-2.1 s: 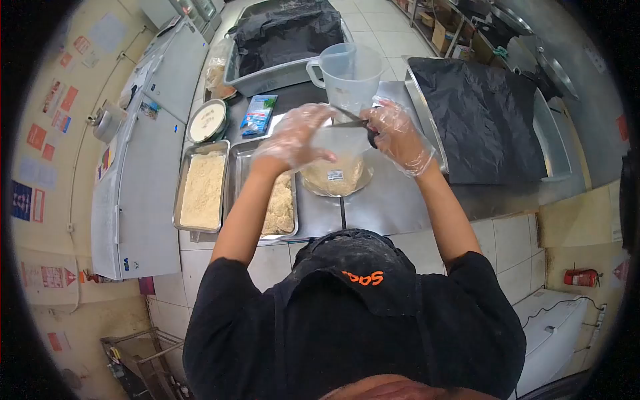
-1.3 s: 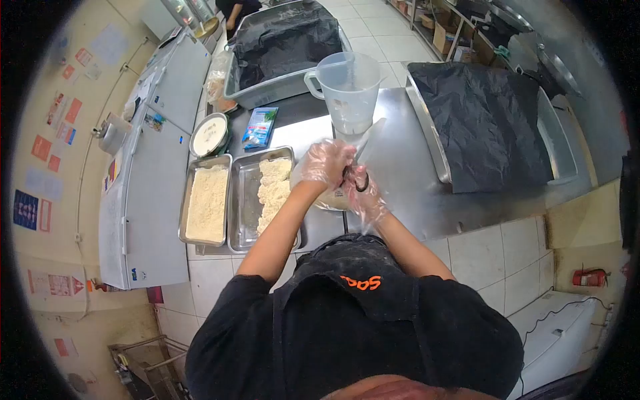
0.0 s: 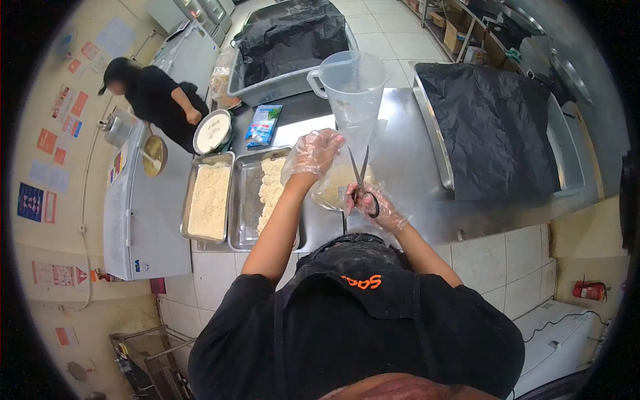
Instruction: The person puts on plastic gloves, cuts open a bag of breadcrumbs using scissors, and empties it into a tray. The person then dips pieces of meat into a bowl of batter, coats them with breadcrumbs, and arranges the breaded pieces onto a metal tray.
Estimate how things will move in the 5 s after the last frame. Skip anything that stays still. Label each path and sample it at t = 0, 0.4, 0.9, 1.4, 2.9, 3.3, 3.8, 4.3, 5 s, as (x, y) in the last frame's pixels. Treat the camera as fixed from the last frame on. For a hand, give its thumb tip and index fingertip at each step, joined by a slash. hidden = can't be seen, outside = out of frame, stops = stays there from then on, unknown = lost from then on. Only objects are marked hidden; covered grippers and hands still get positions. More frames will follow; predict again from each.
black-handled scissors: (360, 185) (362, 182) (361, 177) (372, 163) hidden (410, 193) stops
clear bag of breadcrumbs: (338, 178) (342, 174) (343, 171) (348, 183) (358, 171) (352, 177) (352, 168) stops
left hand: (340, 139)/(334, 142) (347, 137)/(339, 139) (348, 138)/(340, 137) (356, 144)/(351, 143) (373, 130)/(365, 128) (372, 126)/(362, 124) (355, 97)/(351, 97) (344, 145)/(334, 142) (331, 133)/(320, 133)
right hand: (369, 201)/(351, 196) (372, 192)/(347, 191) (368, 187)/(349, 184) (372, 171)/(356, 166) (384, 174)/(387, 153) (349, 163)/(352, 152) (353, 198)/(356, 193) (338, 182)/(338, 175) (333, 184)/(345, 175)

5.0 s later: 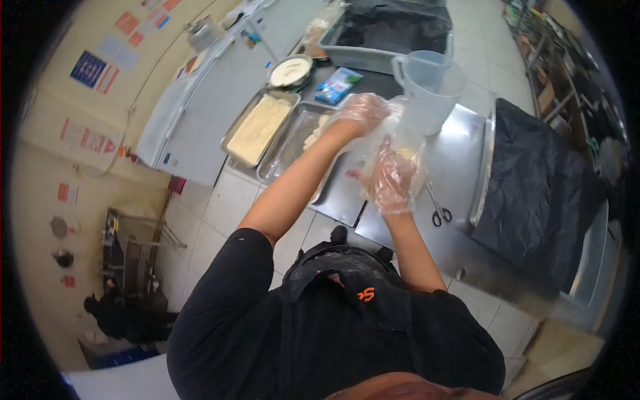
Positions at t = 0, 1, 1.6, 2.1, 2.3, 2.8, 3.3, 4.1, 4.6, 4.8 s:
clear bag of breadcrumbs: (392, 155) (176, 170) (187, 133) (205, 126) (208, 123) (211, 119) (212, 122) (203, 122) stops
left hand: (389, 113)/(380, 110) (184, 195)/(214, 180) (180, 153)/(195, 147) (189, 136)/(203, 136) (188, 129)/(202, 129) (190, 124)/(200, 123) (191, 122)/(200, 122) (182, 127)/(192, 126) (195, 138)/(206, 139) (203, 144)/(213, 144)
right hand: (369, 156)/(384, 155) (141, 111)/(147, 107) (191, 89)/(195, 87) (239, 85)/(241, 84) (252, 91)/(254, 90) (262, 100)/(261, 97) (266, 101)/(266, 98) (244, 82)/(242, 84) (222, 78)/(223, 81) (202, 81)/(205, 86)

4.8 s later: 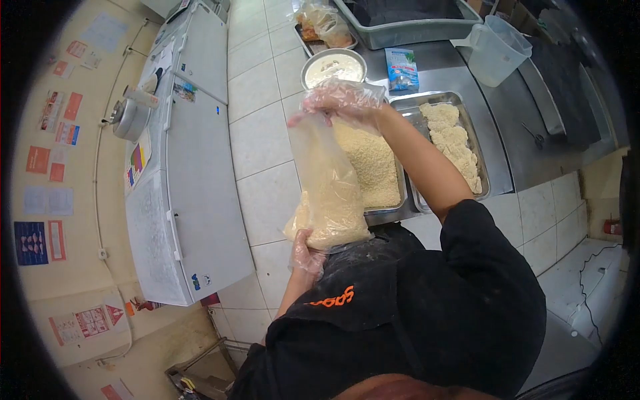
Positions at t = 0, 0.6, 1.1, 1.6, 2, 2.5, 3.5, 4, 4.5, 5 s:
clear bag of breadcrumbs: (326, 190) (330, 175) (336, 146) (363, 129) (384, 125) (381, 113) (501, 76) (494, 94) stops
metal tray of breadcrumbs: (370, 165) (370, 165) (370, 165) (370, 165) (370, 165) (370, 165) (370, 165) (370, 165) (343, 164) (359, 158)
left hand: (311, 229)/(316, 220) (325, 217)/(334, 210) (325, 214)/(325, 205) (300, 103)/(271, 66) (307, 99)/(302, 85) (300, 78)/(292, 73) (287, 210)/(287, 207) (278, 267)/(282, 267) (230, 188)/(232, 190) (246, 133)/(248, 133)
right hand: (307, 109)/(314, 117) (297, 118)/(306, 127) (305, 79)/(316, 91) (371, 31)/(345, 23) (415, 54)/(389, 49) (449, 69)/(426, 63) (537, 46)/(533, 52) (450, 183)/(449, 187) (360, 219)/(369, 221) (369, 213)/(379, 218)

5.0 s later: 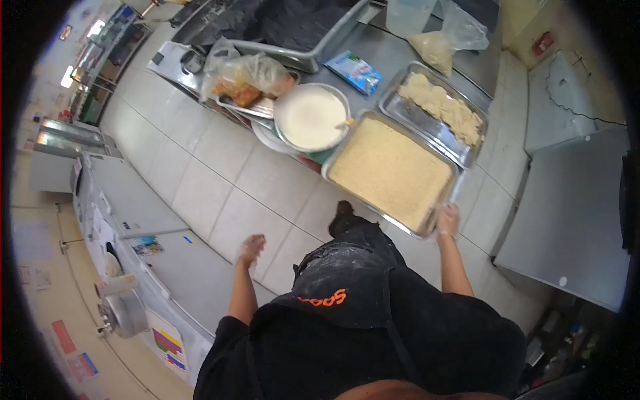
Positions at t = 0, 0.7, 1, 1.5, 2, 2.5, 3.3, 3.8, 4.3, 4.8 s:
gold spoon: (344, 124) (340, 128) (330, 132) (327, 129) (315, 123) (330, 129) (337, 142) stops
piece of meat: hidden (309, 116) (309, 116) (306, 116) (303, 112) (304, 114) (297, 111) (311, 97) (386, 160) (386, 160)
left hand: (265, 239)/(265, 237) (214, 105)/(225, 100) (232, 104)/(239, 105) (280, 114)/(281, 109) (305, 120)/(300, 108) (309, 114)/(299, 111) (291, 106)/(288, 99) (313, 95)/(305, 90) (364, 134)/(359, 125) (275, 69)/(272, 67)
right hand: (440, 205)/(445, 202) (338, 129)/(346, 118) (334, 139)/(341, 139) (336, 138)/(339, 137) (323, 135)/(324, 133) (341, 142)/(345, 142) (438, 210)/(447, 211) (441, 208)/(451, 203) (401, 193)/(427, 188) (418, 176)/(424, 157)

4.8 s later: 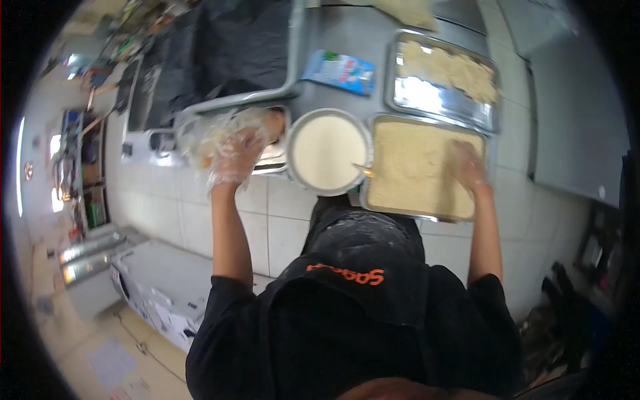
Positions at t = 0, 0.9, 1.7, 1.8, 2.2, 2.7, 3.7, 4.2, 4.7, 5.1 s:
piece of meat: (420, 163) (417, 159) (413, 161) (415, 158) (427, 154) (427, 154) (431, 159) (444, 167) (443, 163) (443, 160)
piece of meat: hidden hidden hidden hidden hidden hidden (228, 122) (214, 119) (230, 126) (285, 138)
left hand: (262, 139)/(256, 134) (276, 121)/(269, 118) (267, 131)/(258, 127) (268, 132)/(258, 126) (266, 123)/(259, 114) (243, 122)/(233, 120) (226, 130)/(223, 127) (214, 118)/(215, 115) (232, 124)/(235, 119) (282, 138)/(286, 128)
right hand: (455, 166)/(454, 143) (395, 178)/(403, 140) (423, 180)/(422, 169) (424, 174)/(421, 154) (438, 197)/(427, 185) (456, 177)/(465, 161) (415, 157)/(428, 136) (438, 159)/(450, 147) (433, 159)/(446, 148) (439, 165)/(441, 151)

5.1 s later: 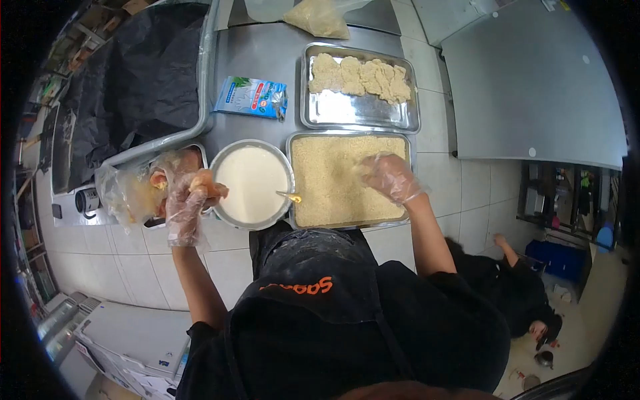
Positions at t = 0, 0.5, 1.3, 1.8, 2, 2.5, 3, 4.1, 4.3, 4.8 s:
gold spoon: (289, 196) (289, 196) (289, 196) (281, 186) (278, 181) (271, 193) (264, 195) (289, 184) stops
piece of meat: (368, 171) (366, 133) (320, 107) stops
piece of meat: (207, 186) (227, 198) (233, 198) (245, 194) (252, 208) (237, 185) (232, 184) (218, 193) (259, 180) (343, 177)
left hand: (204, 188)/(206, 174) (233, 194)/(227, 195) (235, 192)/(224, 186) (248, 210)/(244, 204) (248, 214)/(246, 206) (250, 207)/(241, 201) (247, 196)/(236, 191) (225, 187)/(224, 194) (275, 178)/(267, 185) (303, 178)/(297, 175)
right hand: (365, 179)/(365, 164) (383, 134)/(374, 119) (324, 97)/(320, 87) (288, 198)/(283, 190) (291, 188)/(286, 181) (291, 187)/(294, 188) (294, 196)/(292, 195) (410, 187)/(415, 181) (411, 188)/(417, 177) (373, 189)/(387, 170)

